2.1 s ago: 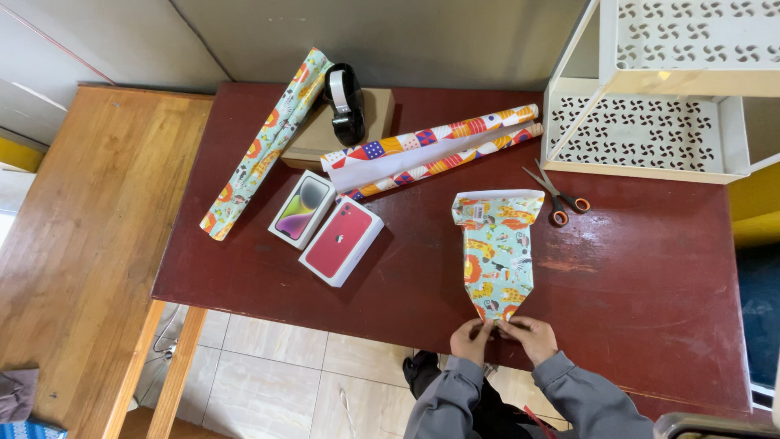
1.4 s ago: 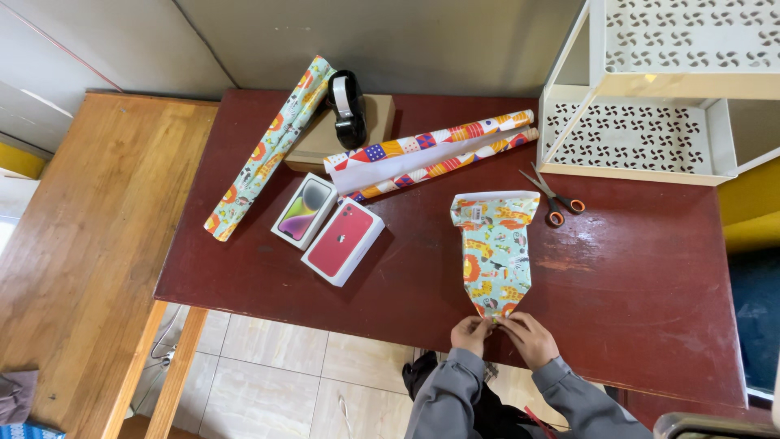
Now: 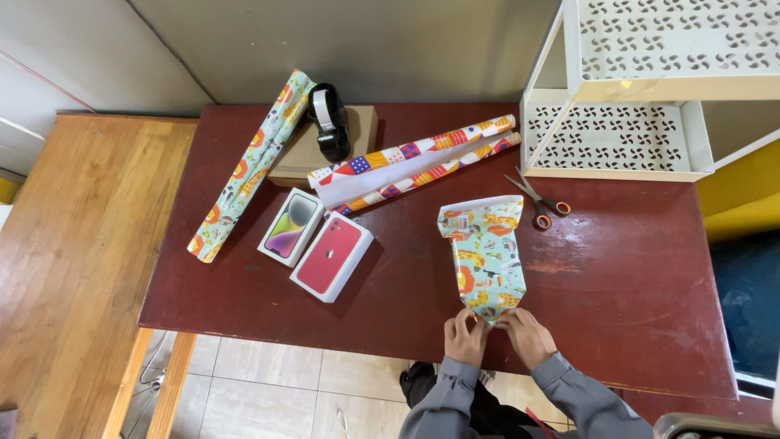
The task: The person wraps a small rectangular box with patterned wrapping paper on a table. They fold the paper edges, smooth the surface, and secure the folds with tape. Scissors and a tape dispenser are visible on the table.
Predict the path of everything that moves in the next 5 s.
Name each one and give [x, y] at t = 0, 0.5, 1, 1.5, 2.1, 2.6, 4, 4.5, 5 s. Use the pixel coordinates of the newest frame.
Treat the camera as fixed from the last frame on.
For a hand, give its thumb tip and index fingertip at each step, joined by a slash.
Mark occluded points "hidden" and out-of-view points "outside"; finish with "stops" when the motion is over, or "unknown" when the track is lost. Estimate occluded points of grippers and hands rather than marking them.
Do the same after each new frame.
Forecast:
box wrapped in mint animal-print paper: [486, 259] [487, 257] [486, 257] [488, 257] [492, 259] [490, 260] [488, 256] [487, 233] [488, 228]
left hand: [486, 326]/[484, 320] [488, 325]/[482, 323] [486, 324]/[485, 321] [485, 321]/[468, 314] [489, 324]/[487, 323] [485, 321]/[485, 322] [485, 314]/[479, 314] [488, 291]/[484, 296] [489, 286]/[483, 291]
right hand: [505, 326]/[502, 320] [502, 323]/[503, 319] [502, 323]/[499, 318] [504, 320]/[526, 314] [504, 320]/[525, 312] [498, 321]/[516, 307] [498, 322]/[510, 307] [642, 189]/[638, 187] [650, 105]/[666, 80]

